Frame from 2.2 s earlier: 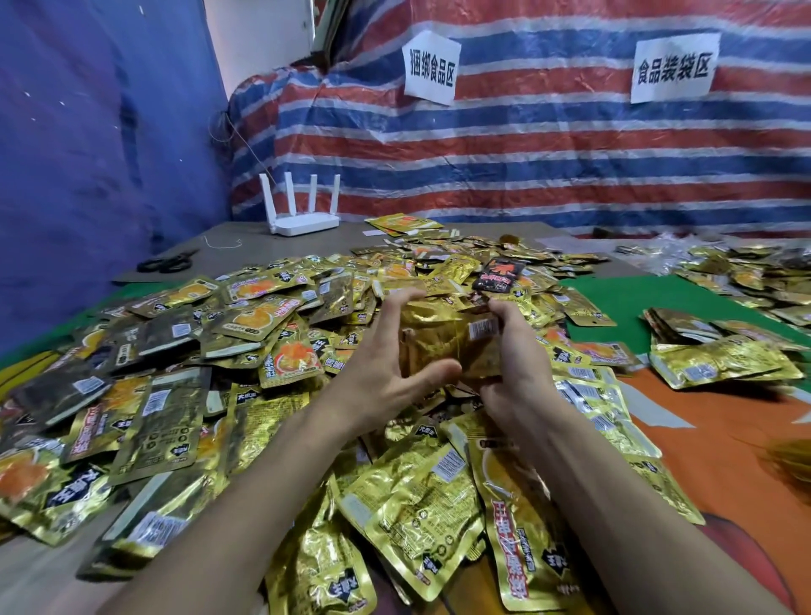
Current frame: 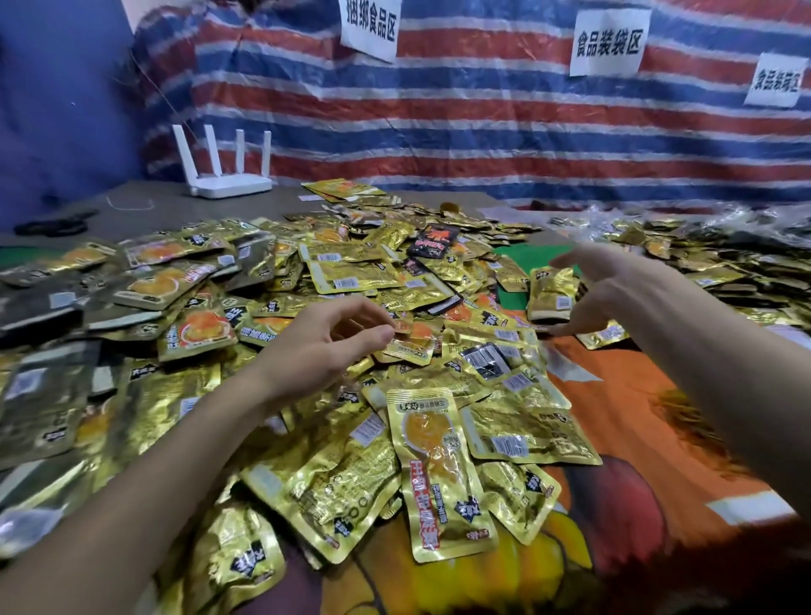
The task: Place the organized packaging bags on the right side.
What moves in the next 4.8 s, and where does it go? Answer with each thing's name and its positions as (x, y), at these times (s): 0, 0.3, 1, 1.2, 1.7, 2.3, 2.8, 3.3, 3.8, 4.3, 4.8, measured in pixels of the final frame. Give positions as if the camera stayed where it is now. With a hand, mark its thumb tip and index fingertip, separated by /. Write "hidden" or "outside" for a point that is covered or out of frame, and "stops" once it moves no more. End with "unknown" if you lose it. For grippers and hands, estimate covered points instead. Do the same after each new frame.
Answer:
bundle of golden snack bags: (348, 469) (348, 469) (376, 414) (372, 386) (322, 317) (321, 313) (305, 326) (296, 327) (288, 291) (301, 327) (299, 331)
left hand: (391, 330)/(397, 328) (367, 329)/(361, 315) (387, 453)/(341, 414) (360, 421)/(322, 395) (326, 325)/(335, 328) (350, 355)/(317, 296) (338, 338)/(318, 306) (332, 337)/(329, 318) (336, 343)/(282, 275) (347, 372)/(328, 324) (349, 358)/(337, 331)

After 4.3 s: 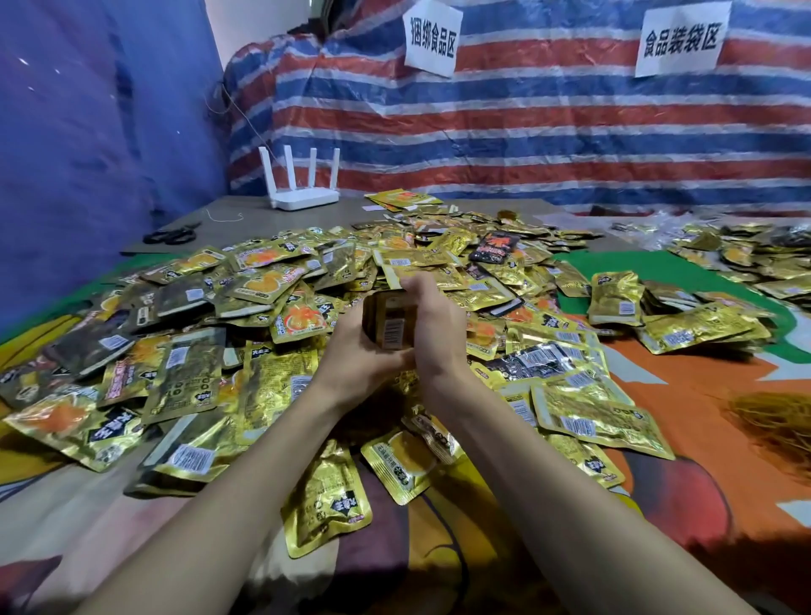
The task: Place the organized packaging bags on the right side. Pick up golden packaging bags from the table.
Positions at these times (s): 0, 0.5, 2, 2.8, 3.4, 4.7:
bundle of golden snack bags: (389, 320) (391, 324) (386, 324) (377, 337) (380, 346) (352, 297)
yellow rubber band: hidden hidden (524, 320) (422, 313) (441, 321) hidden
left hand: (429, 357)/(411, 318) (429, 347)/(419, 324) (410, 325)/(421, 297) (407, 338)/(418, 319) (409, 351)/(421, 351) (368, 280)/(378, 270)
right hand: (404, 280)/(385, 304) (498, 307)/(495, 310) (527, 311)/(522, 314) (429, 314)/(425, 304) (441, 307)/(439, 278) (345, 353)/(387, 291)

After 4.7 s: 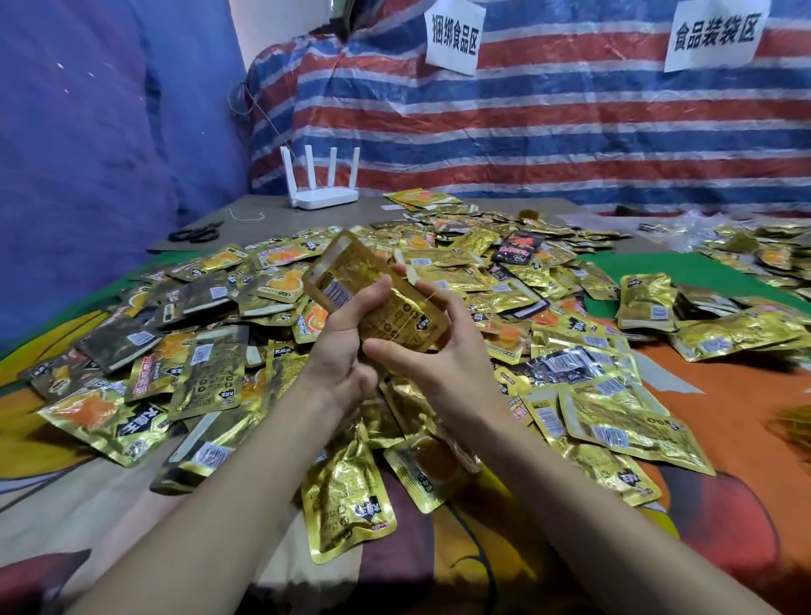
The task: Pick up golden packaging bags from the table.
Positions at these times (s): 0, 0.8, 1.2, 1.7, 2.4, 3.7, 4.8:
bundle of golden snack bags: (378, 298) (427, 288) (440, 290) (438, 304) (481, 320) hidden (708, 295)
bundle of golden snack bags: hidden hidden hidden hidden hidden (442, 456) (416, 441)
left hand: (392, 280)/(403, 271) (443, 325)/(420, 307) (428, 318)/(427, 324) (390, 271)/(415, 283) (426, 288)/(452, 314) (452, 333)/(458, 337) (369, 476)/(458, 366)
right hand: (369, 354)/(411, 292) (431, 309)/(438, 303) (439, 309)/(444, 310) (445, 319)/(434, 319) (485, 336)/(483, 343) (634, 269)/(674, 249) (476, 472)/(460, 382)

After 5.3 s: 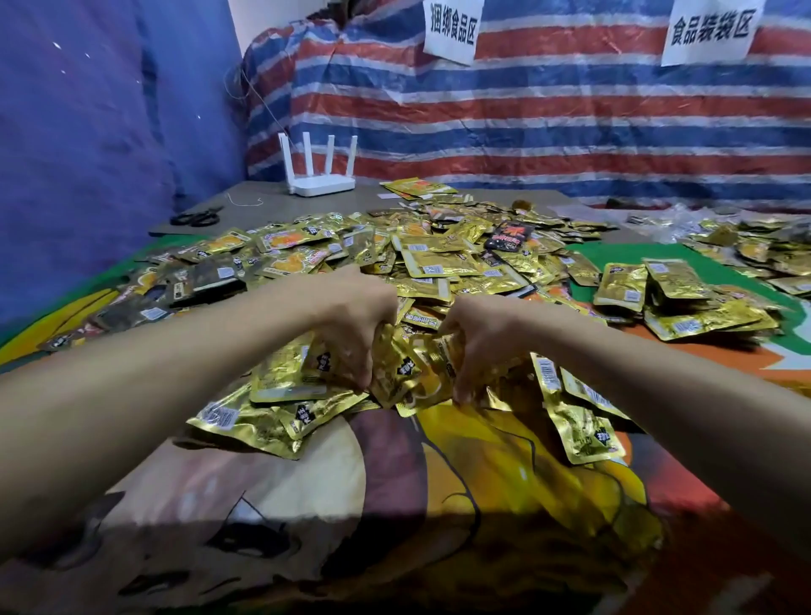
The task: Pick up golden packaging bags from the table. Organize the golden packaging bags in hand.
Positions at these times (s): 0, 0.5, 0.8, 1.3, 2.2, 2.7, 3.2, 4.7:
bundle of golden snack bags: (412, 365) (410, 271) (426, 266) (435, 278) (433, 322) (443, 314) (453, 322) (415, 329)
left hand: (374, 390)/(365, 341) (367, 267)/(358, 252) (391, 285)/(392, 271) (445, 279)/(416, 256) (435, 365)/(422, 315) (460, 356)/(421, 275) (462, 357)/(442, 311) (440, 329)/(434, 313)
right hand: (450, 403)/(453, 359) (443, 267)/(460, 267) (446, 241)/(462, 246) (436, 284)/(446, 282) (465, 283)/(456, 294) (489, 260)/(444, 281) (490, 261)/(444, 288) (754, 396)/(751, 400)

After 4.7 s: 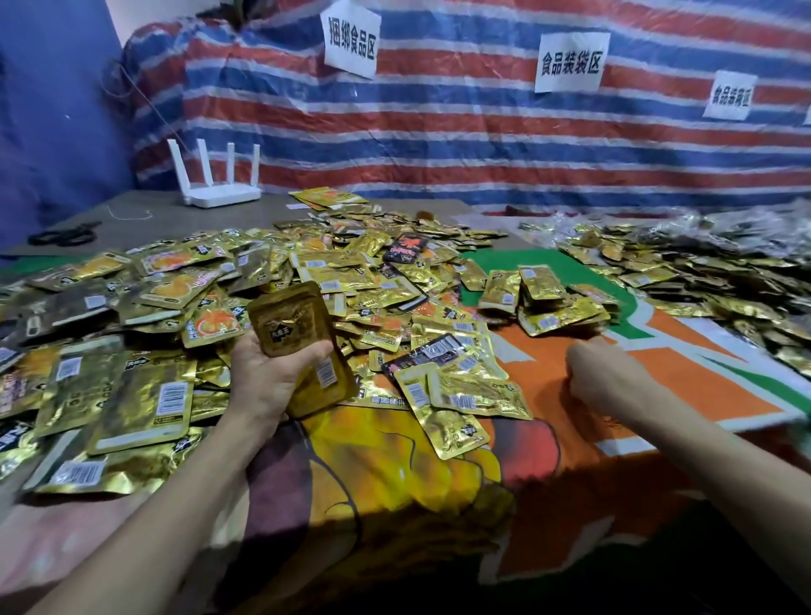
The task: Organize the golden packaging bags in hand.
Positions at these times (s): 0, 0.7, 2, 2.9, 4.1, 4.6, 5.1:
bundle of golden snack bags: (302, 349) (307, 347) (296, 363) (294, 363) (254, 337) (284, 331) (295, 326)
yellow rubber band: hidden (548, 314) (345, 359) (359, 301) hidden hidden hidden
left hand: (329, 346)/(319, 332) (329, 347)/(321, 332) (329, 361)/(323, 350) (324, 356)/(316, 347) (281, 312)/(306, 323) (309, 328)/(328, 331) (286, 315)/(309, 309)
right hand: (589, 378)/(586, 381) (555, 304)/(552, 307) (355, 349)/(353, 358) (334, 326)/(351, 281) (283, 375)/(297, 314) (329, 355)/(329, 310) (349, 349)/(341, 308)

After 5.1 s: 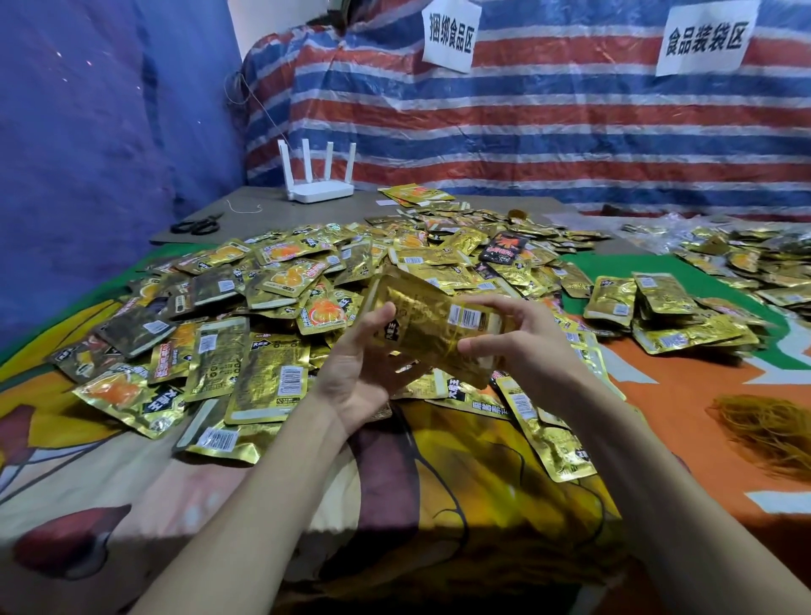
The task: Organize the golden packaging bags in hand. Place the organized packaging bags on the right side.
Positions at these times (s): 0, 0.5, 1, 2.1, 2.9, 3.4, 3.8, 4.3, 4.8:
bundle of golden snack bags: (431, 327) (450, 359) (469, 377) (786, 332) (769, 361) (792, 364) stops
handful of golden snack bags: (260, 399) (260, 399) (260, 399) (260, 399) (260, 399) (260, 399) (260, 399) (279, 441) (275, 430)
handful of golden snack bags: (555, 434) (555, 434) (555, 434) (555, 434) (555, 434) (555, 434) (555, 434) (573, 436) (581, 434)
left hand: (409, 313)/(421, 307) (409, 312)/(415, 304) (409, 293)/(404, 330) (540, 342)/(553, 338) (578, 356)/(578, 357) (418, 321)/(407, 284) (336, 408)/(266, 339) (333, 397)/(284, 364) (260, 352)/(265, 358)
right hand: (459, 351)/(455, 309) (452, 377)/(455, 345) (456, 385)/(454, 349) (778, 327)/outside (780, 337)/outside (496, 299)/(512, 266) (394, 379)/(420, 296) (505, 422)/(546, 385) (564, 375)/(564, 375)

